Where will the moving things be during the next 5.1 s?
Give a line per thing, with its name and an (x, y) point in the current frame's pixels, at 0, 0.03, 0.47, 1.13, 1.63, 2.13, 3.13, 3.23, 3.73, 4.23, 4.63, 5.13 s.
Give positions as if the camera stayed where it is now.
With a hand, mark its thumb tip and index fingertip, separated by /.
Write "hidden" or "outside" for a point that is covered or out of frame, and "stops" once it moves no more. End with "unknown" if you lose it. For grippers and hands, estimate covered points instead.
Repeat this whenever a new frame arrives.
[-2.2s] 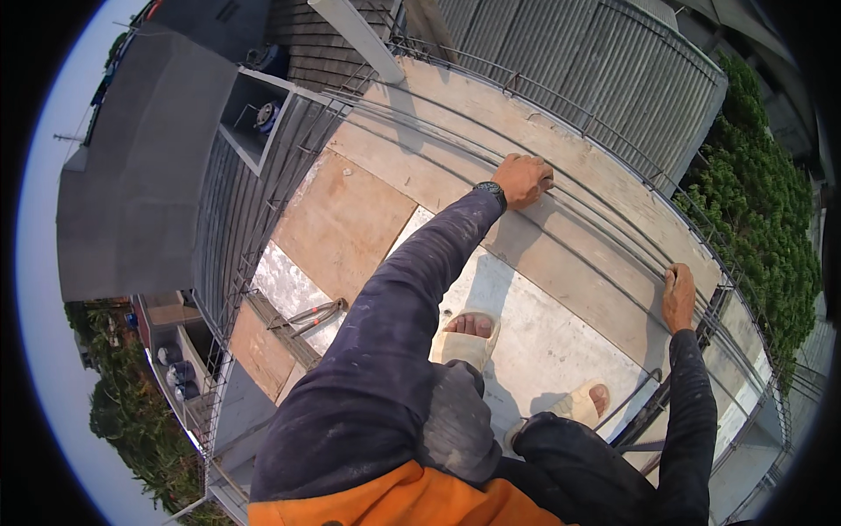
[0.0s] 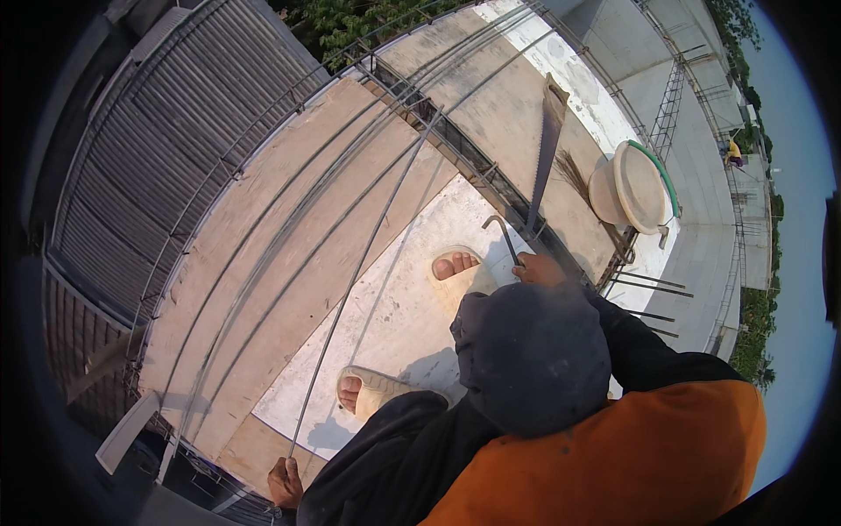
long steel rebar rod: (352, 287) (354, 289) (390, 309) (375, 287) (374, 273) (377, 264) (393, 243) (385, 256) (405, 228) (416, 214) (404, 223) (406, 227)
left hand: (288, 461)/(288, 475) (288, 461)/(288, 475) (289, 459)/(288, 471) (286, 424)/(287, 436) (278, 400)/(277, 412) (280, 386)/(276, 398) (296, 362)/(292, 363) (295, 363)/(292, 367) (295, 361)/(292, 363) (293, 349)/(290, 358) (304, 334)/(303, 346) (314, 334)/(311, 342)
right hand: (514, 272)/(522, 268) (515, 276)/(523, 271) (494, 249)/(498, 238) (407, 248)/(405, 243) (411, 235)/(406, 227) (397, 246)/(394, 242) (408, 233)/(403, 221) (399, 250)/(394, 239) (414, 226)/(411, 218) (428, 212)/(423, 203) (412, 221)/(406, 214) (418, 220)/(417, 212)

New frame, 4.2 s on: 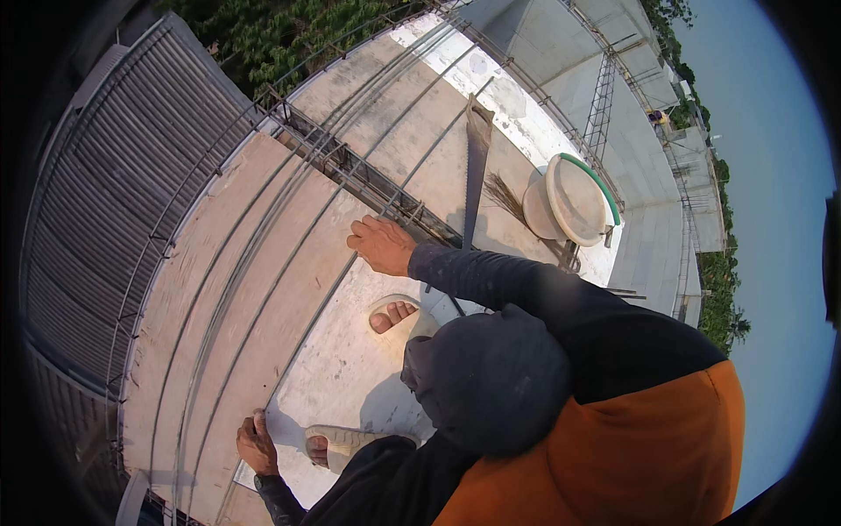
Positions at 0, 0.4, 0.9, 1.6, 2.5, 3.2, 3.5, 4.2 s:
long steel rebar rod: (348, 266) (337, 277) (340, 281) (303, 344) (336, 290) (326, 305) (303, 337) (307, 330)
left hand: (256, 415)/(256, 422) (263, 399)/(265, 410) (272, 399)/(271, 405) (269, 404)/(262, 412) (249, 435)/(253, 453) (266, 417)/(263, 424) (262, 410)/(253, 415) (271, 405)/(261, 410)
right hand: (358, 263)/(352, 254) (344, 274)/(337, 268) (350, 272)/(348, 265) (368, 246)/(364, 236) (350, 286)/(348, 279) (361, 258)/(362, 249) (363, 245)/(362, 237) (367, 237)/(370, 231)

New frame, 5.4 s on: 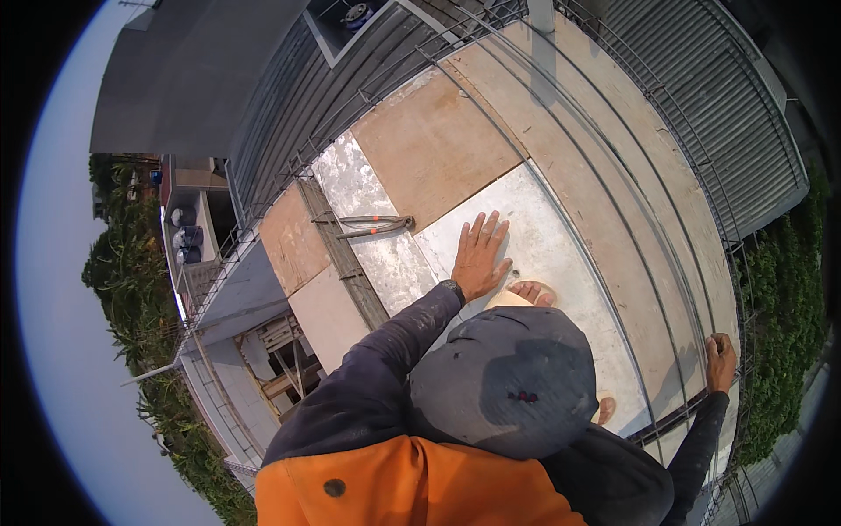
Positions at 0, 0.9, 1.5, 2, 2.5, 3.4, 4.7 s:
long steel rebar rod: hidden (686, 283) (679, 266) (672, 275) (697, 270) (562, 342) (588, 322)
hand saw: (638, 484) (638, 484) (638, 484) (638, 484) (638, 484) (638, 484) (519, 472)
left hand: (507, 264)/(506, 225) (400, 291)/(355, 289) (396, 290)/(352, 293) (401, 268)/(360, 253) (438, 233)/(432, 175) (366, 111)/(382, 117) (380, 157)/(385, 143)
right hand: (709, 342)/(711, 341) (693, 285)/(702, 274) (681, 265)/(686, 260) (666, 264)/(669, 266) (677, 245)/(680, 242) (527, 326)/(535, 328) (458, 470)/(455, 469)

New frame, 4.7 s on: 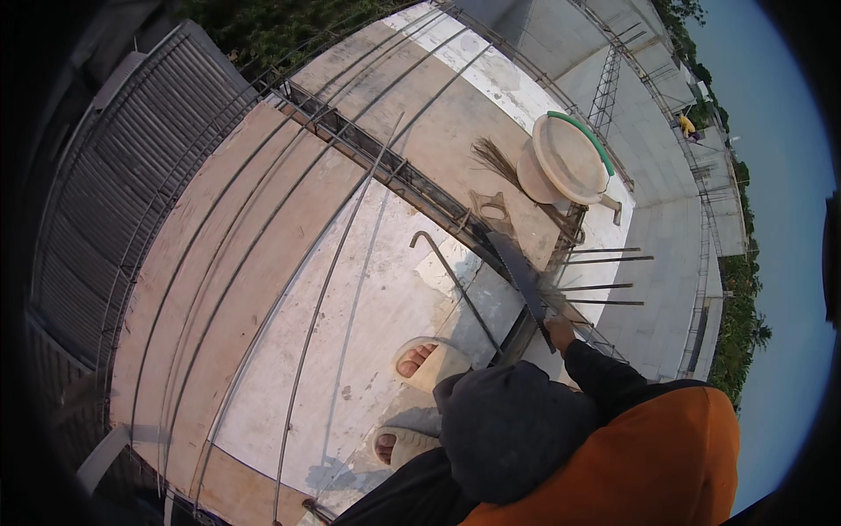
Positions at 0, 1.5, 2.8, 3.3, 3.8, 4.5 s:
long steel rebar rod: (328, 279) (338, 341) (329, 331) (332, 302) (353, 286) (380, 262)
hand saw: (515, 263) (487, 279) stops
left hand: outside (251, 496)/(252, 515) (284, 405)/(283, 417) (296, 359)/(291, 370) (333, 320)/(323, 330) (299, 375)/(294, 386)
right hand: (541, 325)/(543, 326) (349, 326)/(356, 312) (444, 195)/(447, 180) (451, 195)/(447, 182) (450, 194)/(444, 180) (404, 247)/(400, 236)

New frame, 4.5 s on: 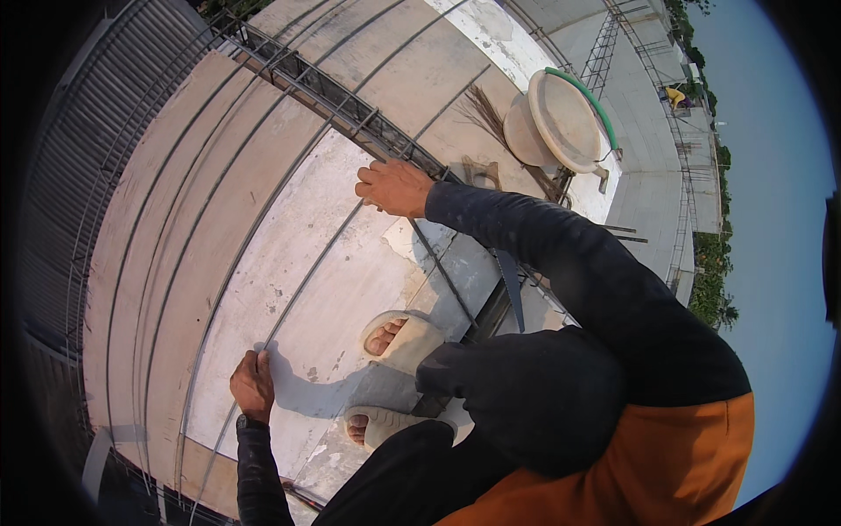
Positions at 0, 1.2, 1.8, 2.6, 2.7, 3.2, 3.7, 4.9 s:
long steel rebar rod: (344, 226) (335, 233) (354, 213) (333, 252) (329, 252) (328, 232) (309, 250) (313, 254)
left hand: (262, 355)/(258, 367) (254, 389)/(255, 400) (288, 332)/(287, 341) (285, 369)/(280, 366) (276, 377)/(271, 378) (277, 347)/(271, 349) (254, 390)/(247, 393) (255, 399)/(235, 386)
right hand: (371, 208)/(366, 196) (364, 217)/(356, 212) (382, 196)/(378, 191) (392, 168)/(392, 161) (390, 169)/(388, 163) (383, 168)/(378, 166) (336, 218)/(328, 220) (438, 277)/(448, 267)

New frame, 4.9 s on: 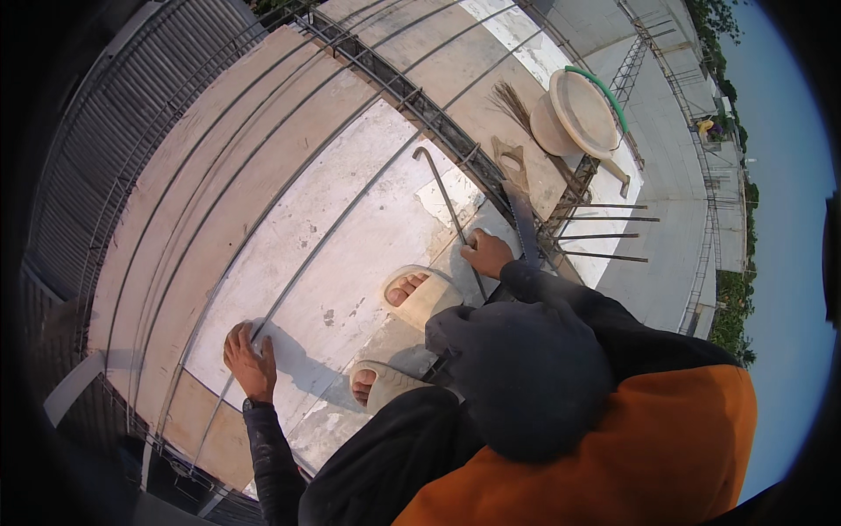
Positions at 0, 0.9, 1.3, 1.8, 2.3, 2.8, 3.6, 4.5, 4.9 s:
long steel rebar rod: (243, 122) (243, 122) (243, 122) (263, 139) (296, 242) (315, 275) (382, 325) (334, 264) (307, 230)
hooked steel bending bar: (457, 226) (435, 223) (439, 222) (439, 222) (439, 222) (439, 222) (439, 222) (562, 219) (608, 332)
left hand: (265, 342)/(248, 325) (367, 403)/(332, 398) (356, 409)/(322, 400) (290, 398)/(268, 389) (209, 391)/(209, 403) (256, 443)/(255, 456) (272, 472)/(257, 463) (255, 438)/(248, 436) (242, 415)/(236, 417)
right hand: (463, 250)/(473, 243) (468, 231)/(481, 220) (276, 168)/(260, 155) (239, 156)/(234, 153) (265, 309)/(262, 283) (299, 351)/(297, 326) (459, 175)/(465, 182) (466, 225)/(477, 218) (558, 340)/(554, 339)

